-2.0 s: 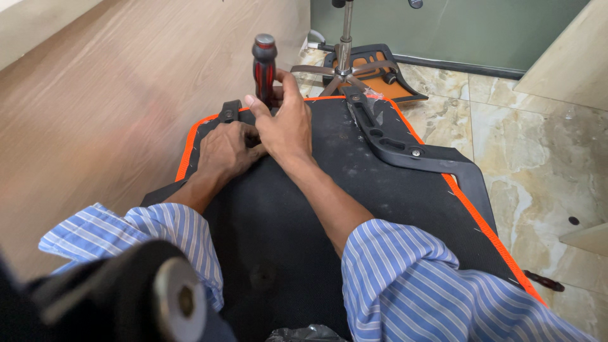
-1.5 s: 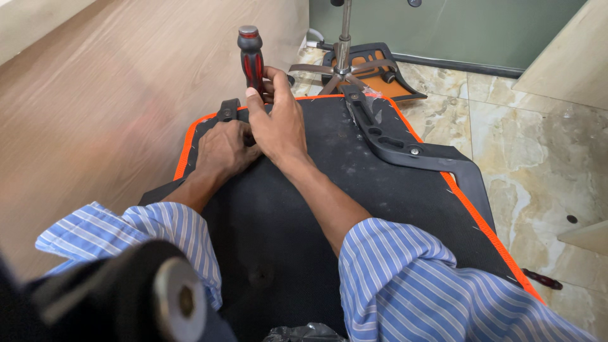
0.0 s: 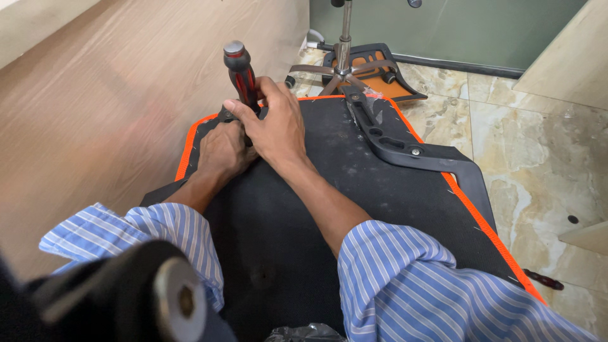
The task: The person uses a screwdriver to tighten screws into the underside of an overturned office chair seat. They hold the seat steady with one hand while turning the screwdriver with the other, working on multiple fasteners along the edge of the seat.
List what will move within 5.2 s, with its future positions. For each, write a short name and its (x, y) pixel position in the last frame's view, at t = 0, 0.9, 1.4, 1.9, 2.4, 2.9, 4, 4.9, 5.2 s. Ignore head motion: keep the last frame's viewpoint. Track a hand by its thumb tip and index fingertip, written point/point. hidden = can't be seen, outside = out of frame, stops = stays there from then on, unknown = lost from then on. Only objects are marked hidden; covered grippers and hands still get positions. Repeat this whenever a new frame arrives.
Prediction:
red and black screwdriver: (245, 87) (264, 76) (262, 74) (265, 78) (261, 75) (272, 70) (272, 76) (259, 76) (256, 81)
left hand: (263, 146)/(250, 138) (267, 150)/(255, 143) (267, 149)/(255, 141) (263, 144)/(255, 138) (265, 145)/(252, 142) (271, 145)/(258, 141) (270, 153)/(264, 143) (269, 146)/(257, 142) (269, 148)/(251, 137)
right hand: (232, 108)/(251, 96) (250, 95)/(267, 74) (243, 93)/(264, 70) (240, 93)/(261, 92) (252, 97)/(268, 75) (261, 84)/(277, 67) (252, 83)/(274, 75) (244, 94)/(264, 72) (242, 100)/(258, 81)

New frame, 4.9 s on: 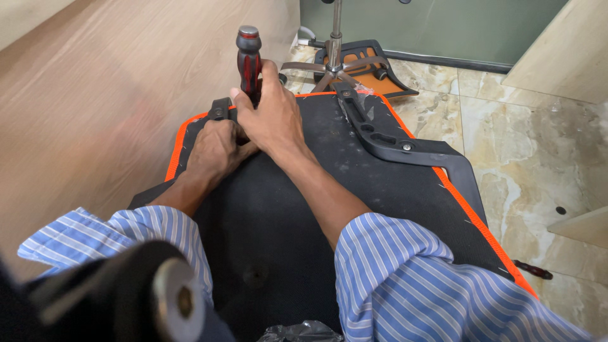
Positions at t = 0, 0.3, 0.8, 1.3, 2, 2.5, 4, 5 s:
red and black screwdriver: (249, 72) (246, 77) (237, 71) (241, 71) (235, 75) (238, 71) (247, 79) (238, 73)
right hand: (233, 91)/(254, 69) (231, 97)/(248, 78) (230, 96)/(244, 63) (231, 94)/(247, 57) (223, 90)/(237, 67) (232, 85)/(251, 51) (229, 81)/(255, 52) (225, 85)/(252, 38)

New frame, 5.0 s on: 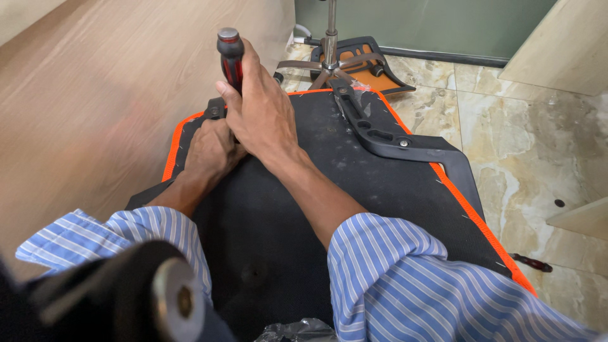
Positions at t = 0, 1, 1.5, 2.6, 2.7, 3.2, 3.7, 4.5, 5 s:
right hand: (219, 85)/(245, 36) (227, 81)/(250, 40) (225, 85)/(248, 45) (215, 94)/(237, 71) (217, 85)/(233, 59) (223, 75)/(241, 47) (223, 78)/(240, 51) (218, 79)/(237, 54) (212, 96)/(236, 74)

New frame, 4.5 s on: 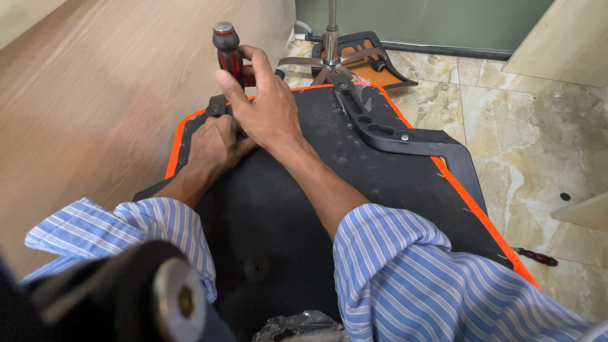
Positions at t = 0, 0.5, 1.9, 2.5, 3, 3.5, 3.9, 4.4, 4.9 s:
red and black screwdriver: (232, 67) (231, 75) (242, 67) (250, 65) (255, 62) (250, 64) (251, 63) (252, 62) (264, 63)
left hand: (262, 141)/(245, 137) (258, 140)/(244, 133) (263, 145)/(253, 136) (257, 130)/(245, 127) (259, 127)/(253, 127) (264, 134)/(259, 118) (267, 133)/(253, 125) (252, 146)/(237, 145) (242, 140)/(234, 137)
right hand: (220, 75)/(239, 50) (214, 93)/(239, 70) (228, 78)/(246, 51) (235, 73)/(255, 45) (240, 69)/(261, 41) (234, 70)/(254, 42) (235, 71)/(254, 44) (235, 71)/(255, 43) (247, 67)/(268, 43)

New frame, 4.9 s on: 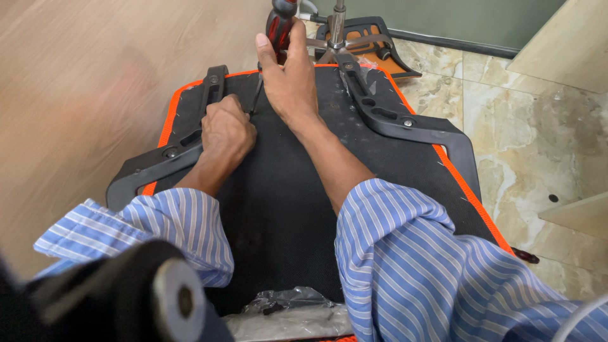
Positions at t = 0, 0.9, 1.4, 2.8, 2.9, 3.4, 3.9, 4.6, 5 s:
red and black screwdriver: (276, 36) (277, 40) (277, 40) (261, 26) (261, 26) (247, 26) (254, 26) (252, 31) (251, 35)
left hand: (247, 118)/(239, 115) (160, 81)/(175, 78) (232, 107)/(225, 98) (248, 109)/(251, 108) (257, 110)/(252, 106) (260, 109)/(247, 108) (259, 106)/(255, 100) (256, 106)/(253, 95) (256, 108)/(244, 105)
right hand: (259, 39)/(282, 16) (261, 37)/(283, 12) (259, 40)/(281, 13) (245, 35)/outside (248, 36)/outside (238, 45)/(261, 0) (241, 38)/outside (225, 44)/outside (227, 49)/(255, 11)

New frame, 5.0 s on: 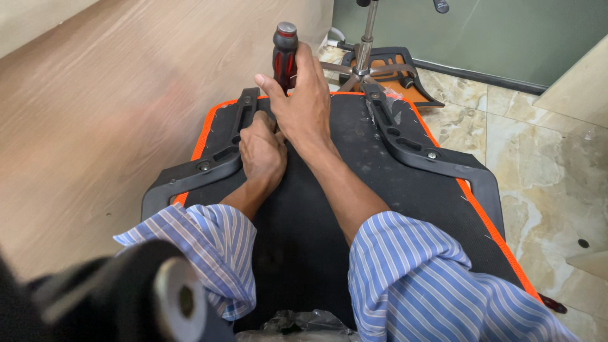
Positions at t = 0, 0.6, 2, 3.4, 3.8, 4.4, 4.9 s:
red and black screwdriver: (283, 67) (279, 60) (281, 69) (282, 58) (282, 60) (290, 56) (290, 57)
right hand: (260, 79)/(288, 47) (272, 72)/(291, 39) (257, 76)/(285, 38) (266, 68)/(292, 31) (260, 72)/(293, 40) (273, 65)/(298, 32) (267, 66)/(297, 31)

